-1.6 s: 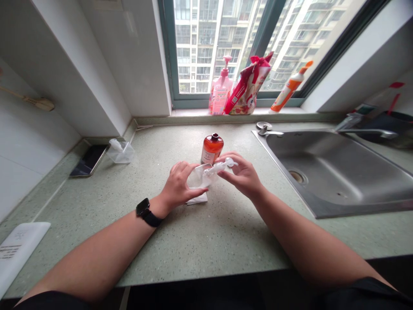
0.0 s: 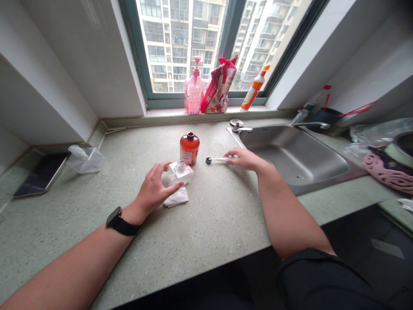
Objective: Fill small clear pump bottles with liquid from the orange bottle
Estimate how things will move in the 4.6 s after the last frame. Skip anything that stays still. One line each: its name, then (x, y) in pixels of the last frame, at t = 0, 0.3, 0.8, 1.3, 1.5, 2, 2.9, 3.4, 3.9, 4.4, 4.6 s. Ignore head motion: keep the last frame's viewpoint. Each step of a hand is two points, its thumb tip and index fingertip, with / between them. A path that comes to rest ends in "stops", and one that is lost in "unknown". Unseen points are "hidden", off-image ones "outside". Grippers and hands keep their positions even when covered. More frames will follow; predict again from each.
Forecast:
small clear square bottle: (177, 175) (177, 174) (172, 171) (162, 168) (162, 169) (163, 168) (160, 170) stops
left hand: (181, 182)/(173, 165) (178, 181)/(171, 165) (173, 180)/(166, 166) (164, 176)/(157, 161) (163, 176)/(156, 162) (164, 178)/(155, 164) (168, 179)/(156, 163) stops
right hand: (225, 162)/(224, 160) (224, 154)/(223, 150) (216, 146)/(215, 137) (185, 153)/(198, 127) (185, 158)/(193, 136) (183, 161)/(190, 143) (189, 159)/(184, 144) (191, 158)/(184, 143) stops

